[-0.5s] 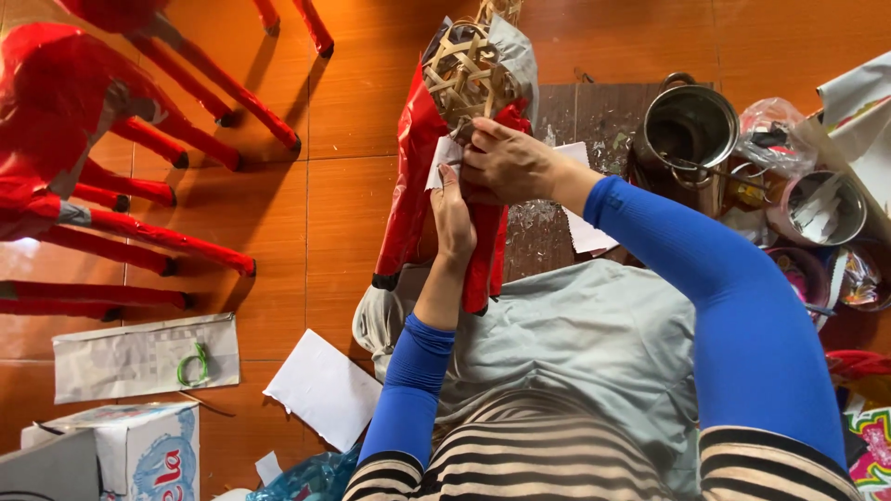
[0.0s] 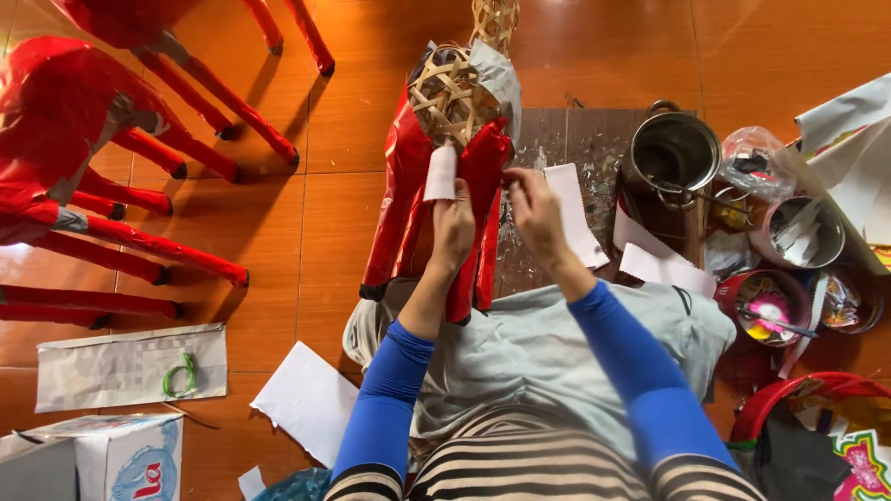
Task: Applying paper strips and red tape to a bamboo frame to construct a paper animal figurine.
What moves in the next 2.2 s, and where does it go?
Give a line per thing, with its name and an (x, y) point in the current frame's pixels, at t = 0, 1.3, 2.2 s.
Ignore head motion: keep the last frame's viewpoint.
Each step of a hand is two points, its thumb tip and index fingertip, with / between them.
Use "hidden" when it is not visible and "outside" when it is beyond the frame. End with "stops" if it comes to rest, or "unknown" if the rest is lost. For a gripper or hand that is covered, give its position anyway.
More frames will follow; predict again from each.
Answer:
red-legged bamboo animal frame: (448, 170) (433, 167) (427, 170)
left hand: (458, 182)/(457, 169) (486, 196)/(441, 151) (481, 199)/(420, 158)
right hand: (516, 185)/(508, 178) (493, 140)/(485, 149) (511, 108)/(491, 128)

